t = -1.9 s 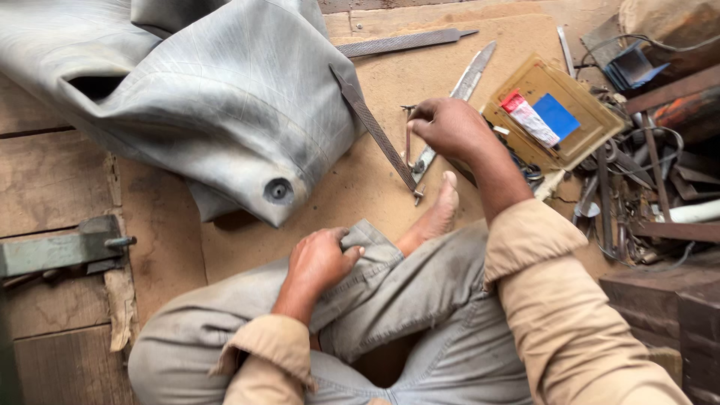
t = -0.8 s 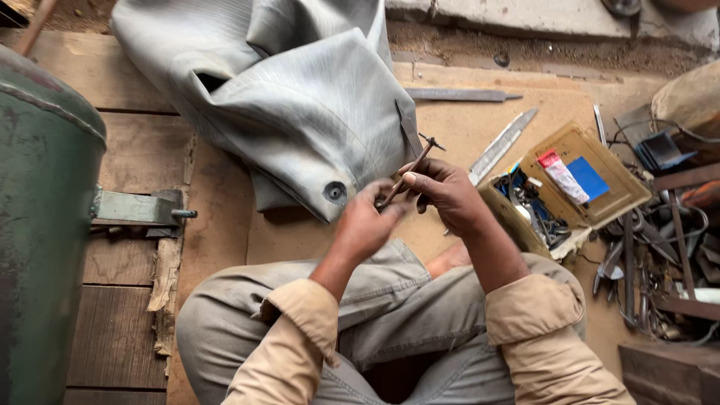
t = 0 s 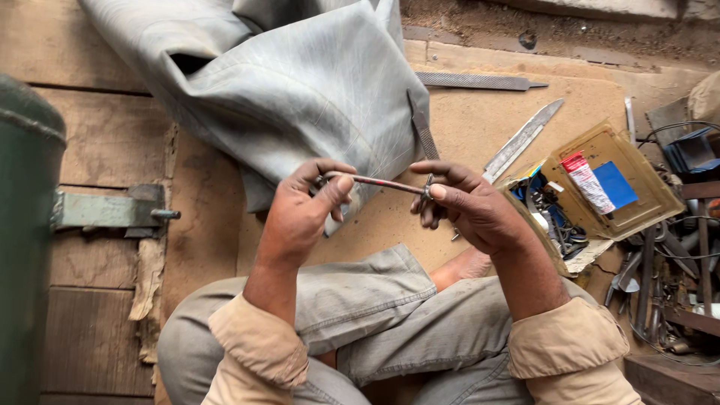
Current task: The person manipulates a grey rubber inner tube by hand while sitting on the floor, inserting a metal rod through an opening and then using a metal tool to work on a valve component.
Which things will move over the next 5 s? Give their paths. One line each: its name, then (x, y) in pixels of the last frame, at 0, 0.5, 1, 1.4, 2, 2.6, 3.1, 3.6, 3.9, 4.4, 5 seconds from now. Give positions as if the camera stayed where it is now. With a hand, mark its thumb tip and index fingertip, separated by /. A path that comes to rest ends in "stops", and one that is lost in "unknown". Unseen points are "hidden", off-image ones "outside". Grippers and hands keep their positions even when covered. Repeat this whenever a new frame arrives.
bent metal valve stem with round base: (374, 181) (356, 195) (346, 194) (342, 195) (344, 186) (344, 192) (353, 188) (360, 193) (372, 206) (404, 188) (412, 180)
small cross-shaped valve tool: (428, 192) (405, 215) (397, 219) (387, 227) (393, 215) (393, 221) (401, 213) (405, 216) (413, 213) hidden hidden
left hand: (348, 180)/(353, 174) (323, 162)/(323, 166) (316, 156)/(322, 147) (316, 160)/(317, 159) (303, 153)/(313, 149) (307, 159)/(312, 154) (314, 154)/(318, 149) (331, 167)/(332, 152) (355, 206)/(345, 175) unknown
right hand: (438, 188)/(416, 170) (389, 225)/(379, 236) (377, 232)/(381, 239) (370, 225)/(384, 219) (406, 193)/(366, 224) (380, 235)/(383, 196) (416, 192)/(371, 231) (411, 206)/(389, 227) (418, 204)/(404, 225) (440, 197)/(428, 208) (443, 193)/(432, 205)

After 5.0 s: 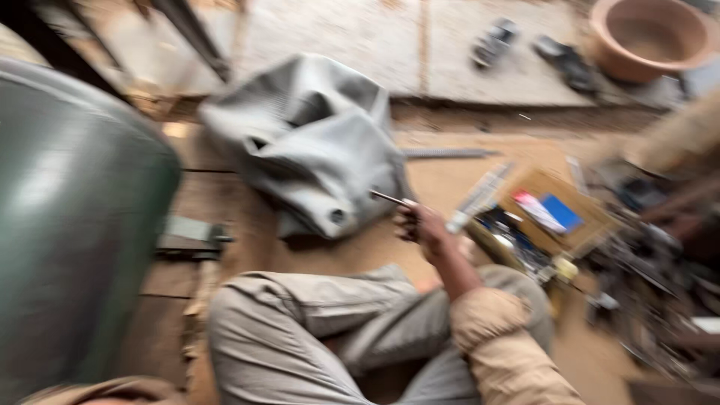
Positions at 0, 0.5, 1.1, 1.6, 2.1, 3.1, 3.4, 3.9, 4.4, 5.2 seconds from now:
bent metal valve stem with round base: (387, 197) (385, 215) (383, 202) (362, 195) (358, 193) (357, 202) (356, 206) (351, 201) (355, 202) (348, 197)
small cross-shaped valve tool: hidden hidden hidden (395, 214) (393, 210) (386, 224) (383, 228) (377, 217) (385, 219) (379, 215)
left hand: (193, 132)/(172, 117) (47, 122)/(3, 98) (193, 156)/(161, 135) (334, 187)/(337, 173) (332, 181)/(340, 180) (340, 187)/(339, 186) (341, 190)/(340, 194) (331, 187)/(331, 189) (337, 188)/(337, 190) (327, 185)/(329, 185)
right hand: (410, 205)/(404, 215) (406, 217)/(400, 227) (410, 208)/(402, 218) (406, 205)/(389, 218) (393, 210)/(383, 220) (383, 227)/(379, 231) (375, 229)/(379, 221) (400, 204)/(358, 241) (376, 220)/(367, 223) (397, 202)/(370, 223)

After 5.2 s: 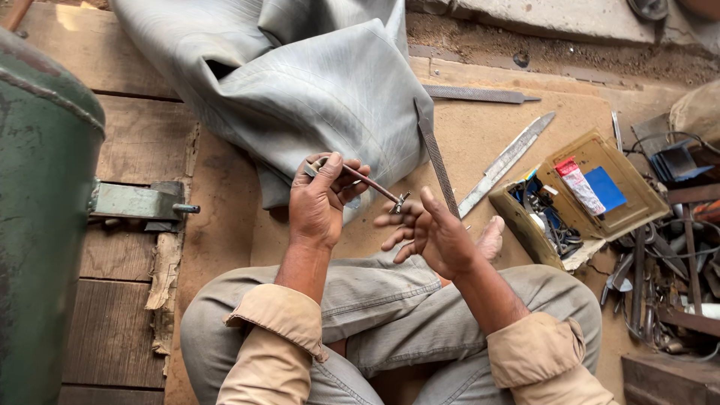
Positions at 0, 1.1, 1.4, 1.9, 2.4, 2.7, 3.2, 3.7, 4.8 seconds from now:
bent metal valve stem with round base: (361, 178) (365, 181) (364, 181) (359, 174) (376, 177) (366, 188) (367, 181) (371, 183) (365, 182)
small cross-shaped valve tool: (399, 204) (403, 204) (401, 210) (398, 200) (417, 205) (404, 217) stops
left hand: (333, 158)/(334, 158) (341, 158)/(339, 163) (342, 161)/(339, 165) (333, 155)/(332, 160) (349, 154)/(347, 156) (342, 167)/(340, 169) (338, 163)/(340, 159) (341, 168)/(347, 156) (338, 162)/(340, 158)
right hand: (429, 192)/(384, 209) (405, 206)/(380, 208) (391, 214)/(387, 197) (426, 188)/(365, 220) (402, 209)/(386, 203) (388, 228)/(393, 191) (431, 191)/(372, 233) (432, 200)/(398, 225) (393, 226)/(395, 214)

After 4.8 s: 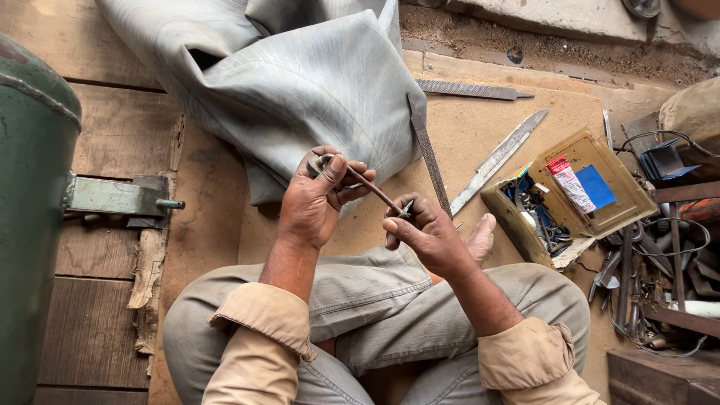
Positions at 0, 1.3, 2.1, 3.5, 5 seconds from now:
left hand: (334, 158)/(336, 154) (337, 159)/(335, 158) (329, 155)/(329, 157) (302, 150)/(344, 137) (300, 147)/(345, 147)
right hand: (390, 224)/(391, 213) (398, 207)/(367, 219) (376, 224)/(382, 190) (406, 207)/(375, 218) (387, 223)/(382, 205)

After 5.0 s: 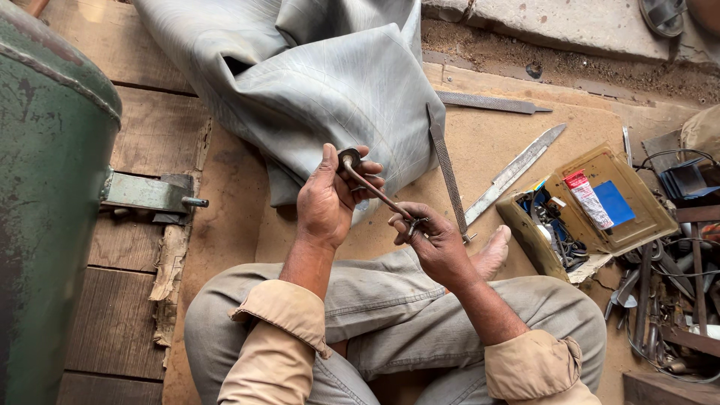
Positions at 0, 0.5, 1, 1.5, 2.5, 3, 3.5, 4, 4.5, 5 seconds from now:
bent metal valve stem with round base: (372, 188) (392, 173) (390, 187) (387, 191) (378, 180) (389, 184) (385, 192) (375, 185) (392, 185) (390, 186)
small cross-shaped valve tool: (415, 224) (430, 215) (422, 219) (416, 222) (411, 208) (423, 217) (417, 223) (405, 211) (423, 210) (418, 220)
left hand: (321, 148)/(364, 151) (357, 161)/(367, 157) (368, 169)/(367, 149) (367, 170)/(361, 155) (358, 161)/(351, 154) (368, 169)/(361, 157) (366, 176)/(357, 160) (363, 171)/(347, 154) (373, 173)/(363, 149) (378, 171)/(367, 157)
right hand: (402, 227)/(397, 209) (424, 214)/(400, 215) (426, 213)/(398, 227) (409, 224)/(392, 233) (413, 222)/(405, 202) (437, 201)/(391, 223) (403, 224)/(407, 206) (419, 211)/(397, 217) (439, 198)/(395, 218) (413, 226)/(405, 204)

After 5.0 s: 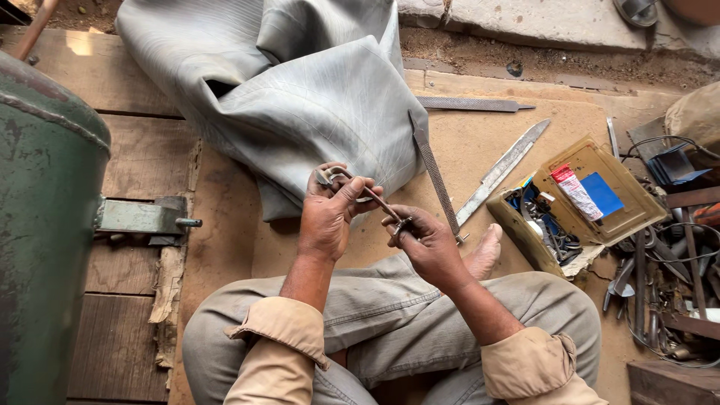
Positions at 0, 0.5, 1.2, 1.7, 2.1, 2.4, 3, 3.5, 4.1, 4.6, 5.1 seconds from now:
bent metal valve stem with round base: (370, 194) (364, 197) (369, 209) (348, 159) (339, 170) (350, 167) (351, 158) (348, 157) (354, 159) stops
thin metal rod with hooked end: hidden hidden hidden hidden (546, 210) (563, 192) (425, 120) (383, 144) (397, 143) (394, 141) (396, 133)
left hand: (355, 180)/(344, 166) (350, 178)/(334, 164) (372, 195)/(366, 180) (343, 178)/(340, 168) (337, 174)/(337, 168) (340, 169)/(343, 168) (348, 154)/(347, 154) stops
right hand: (397, 231)/(387, 210) (403, 242)/(401, 232) (560, 200)/(563, 197) (556, 217)/(558, 218) (557, 223)/(565, 213) (565, 209)/(579, 203) (425, 122)/(413, 119) (380, 142)/(374, 144) (370, 154)/(369, 154) (367, 156)/(369, 157) (369, 150)/(367, 156)

